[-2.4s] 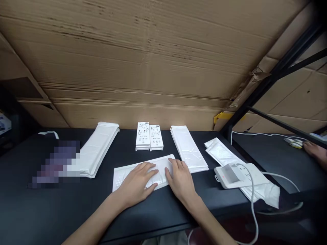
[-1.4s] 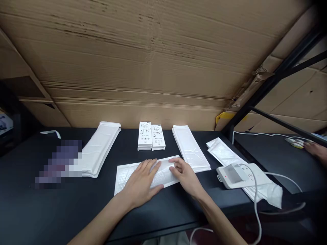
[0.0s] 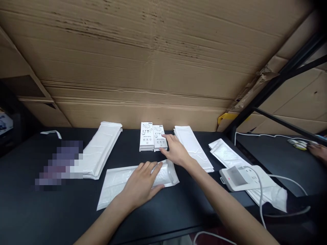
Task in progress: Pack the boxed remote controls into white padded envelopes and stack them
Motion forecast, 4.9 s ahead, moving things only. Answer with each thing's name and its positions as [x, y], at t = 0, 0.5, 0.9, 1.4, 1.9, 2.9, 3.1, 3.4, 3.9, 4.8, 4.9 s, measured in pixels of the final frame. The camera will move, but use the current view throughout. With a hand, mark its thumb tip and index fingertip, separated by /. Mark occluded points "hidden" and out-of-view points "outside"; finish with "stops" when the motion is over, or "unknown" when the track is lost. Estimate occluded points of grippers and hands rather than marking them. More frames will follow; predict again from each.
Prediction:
white remote control box: [159, 136] [168, 137] [194, 156] [194, 158] [193, 153] [178, 163] [178, 162] [176, 163] [173, 164] [166, 167] [165, 166]
left hand: [162, 184]/[163, 165] [159, 178]/[158, 160] [158, 177]/[157, 160] [157, 175]/[156, 159] [157, 174]/[155, 159] [158, 176]/[156, 158] [158, 177]/[156, 159] [157, 178]/[156, 161] [157, 179]/[157, 162] stops
right hand: [162, 148]/[162, 137] [165, 153]/[165, 136] [189, 167]/[191, 151] [196, 152]/[195, 141] [199, 149]/[205, 137] [185, 159]/[195, 146] [183, 160]/[191, 147] [182, 161]/[188, 150] [180, 162]/[184, 151] [172, 167]/[170, 160] [170, 168]/[168, 161]

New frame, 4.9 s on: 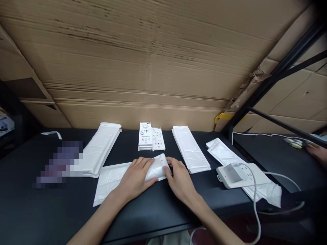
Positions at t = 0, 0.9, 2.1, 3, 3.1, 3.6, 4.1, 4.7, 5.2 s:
white padded envelope: [132, 177] [130, 179] [132, 179] [135, 181] [135, 181] [143, 178] [128, 176] [98, 146] [94, 146]
left hand: [156, 178]/[156, 162] [156, 179]/[156, 162] [158, 179]/[158, 158] [159, 184]/[163, 160] [160, 184]/[163, 161] [148, 187]/[152, 168] [133, 177]/[130, 159] [110, 135]/[96, 134] [124, 140]/[115, 132]
right hand: [168, 166]/[166, 159] [163, 169]/[162, 162] [158, 172]/[158, 171] [161, 175]/[160, 178] [161, 175]/[161, 178] [168, 172]/[166, 173] [188, 153]/[188, 152] [192, 161]/[195, 151] [190, 161]/[190, 152]

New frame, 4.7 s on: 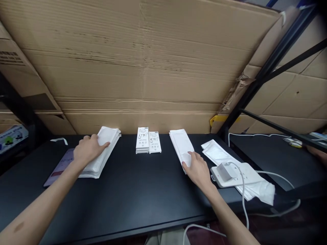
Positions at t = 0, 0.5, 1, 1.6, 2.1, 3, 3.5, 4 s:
white padded envelope: [185, 149] [180, 148] [159, 164] [136, 178] [138, 171] [137, 173] [139, 170] [137, 169]
left hand: [110, 139]/[98, 139] [121, 143]/[114, 136] [156, 169]/[160, 163] [151, 168]/[145, 171] [155, 176]/[155, 162] [156, 177]/[156, 160] [155, 174]/[156, 159] [154, 171]/[154, 158]
right hand: [186, 161]/[189, 153] [182, 161]/[183, 153] [164, 172]/[163, 172] [161, 159]/[161, 156] [160, 163]/[161, 161] [159, 161]/[160, 161] [162, 158]/[163, 158] [164, 156]/[166, 156]

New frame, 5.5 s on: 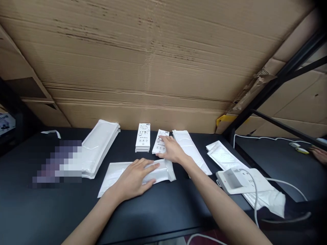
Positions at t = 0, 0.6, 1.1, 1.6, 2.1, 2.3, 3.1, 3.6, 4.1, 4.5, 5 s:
white remote control box: [161, 142] [189, 159] [190, 162] [189, 161] [180, 155] [178, 158] [171, 163] [165, 164] hidden hidden hidden
left hand: [153, 179]/[160, 165] [151, 172]/[156, 159] [151, 172]/[155, 159] [150, 171]/[155, 159] [151, 173]/[154, 157] [151, 173]/[154, 157] [152, 177]/[155, 159] [152, 176]/[155, 160] [152, 176]/[155, 160] [152, 177]/[156, 160] [155, 181]/[159, 163]
right hand: [158, 155]/[159, 137] [185, 170]/[187, 151] [187, 165]/[192, 152] [193, 156]/[195, 145] [187, 151]/[196, 142] [184, 156]/[194, 146] [176, 163]/[178, 154] [168, 166]/[167, 157] [162, 168]/[163, 158] [158, 168]/[161, 162] [159, 171]/[162, 169]

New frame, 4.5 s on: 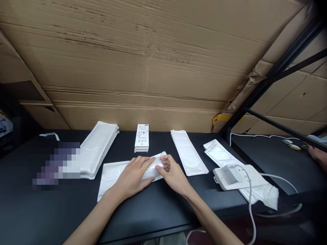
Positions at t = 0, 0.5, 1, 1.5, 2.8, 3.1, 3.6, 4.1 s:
white padded envelope: [133, 174] [135, 176] [129, 187] [136, 206] [120, 153] [122, 150] [120, 154] [120, 154]
white padded envelope: [189, 152] [189, 152] [189, 152] [189, 152] [189, 152] [188, 151] [168, 155] [165, 169]
left hand: [152, 176]/[155, 159] [154, 179]/[158, 162] [153, 184]/[158, 169] [134, 215]/[141, 193] [130, 153]/[123, 152] [131, 148]/[124, 146] [156, 163]/[160, 159] [160, 178]/[168, 172]
right hand: [157, 166]/[160, 161] [158, 169]/[161, 167] [155, 176]/[154, 175] [160, 191]/[156, 190] [174, 174]/[174, 166] [184, 164]/[185, 159] [167, 168]/[170, 167] [164, 152]/[163, 150]

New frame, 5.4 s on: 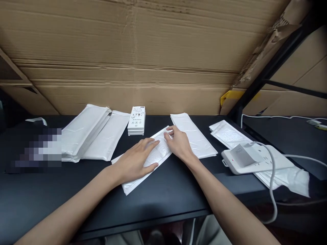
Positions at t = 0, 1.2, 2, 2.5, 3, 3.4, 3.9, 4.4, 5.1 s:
white padded envelope: [146, 158] [142, 145] stops
left hand: [156, 164]/[160, 142] [151, 153]/[150, 134] stops
right hand: [167, 133]/[167, 130] [165, 132]/[162, 130] [165, 136]/[161, 132] [164, 135]/[159, 132] [166, 132]/[163, 131] [166, 132]/[163, 132] [166, 133]/[163, 132] [166, 133]/[162, 132] [166, 131]/[164, 130]

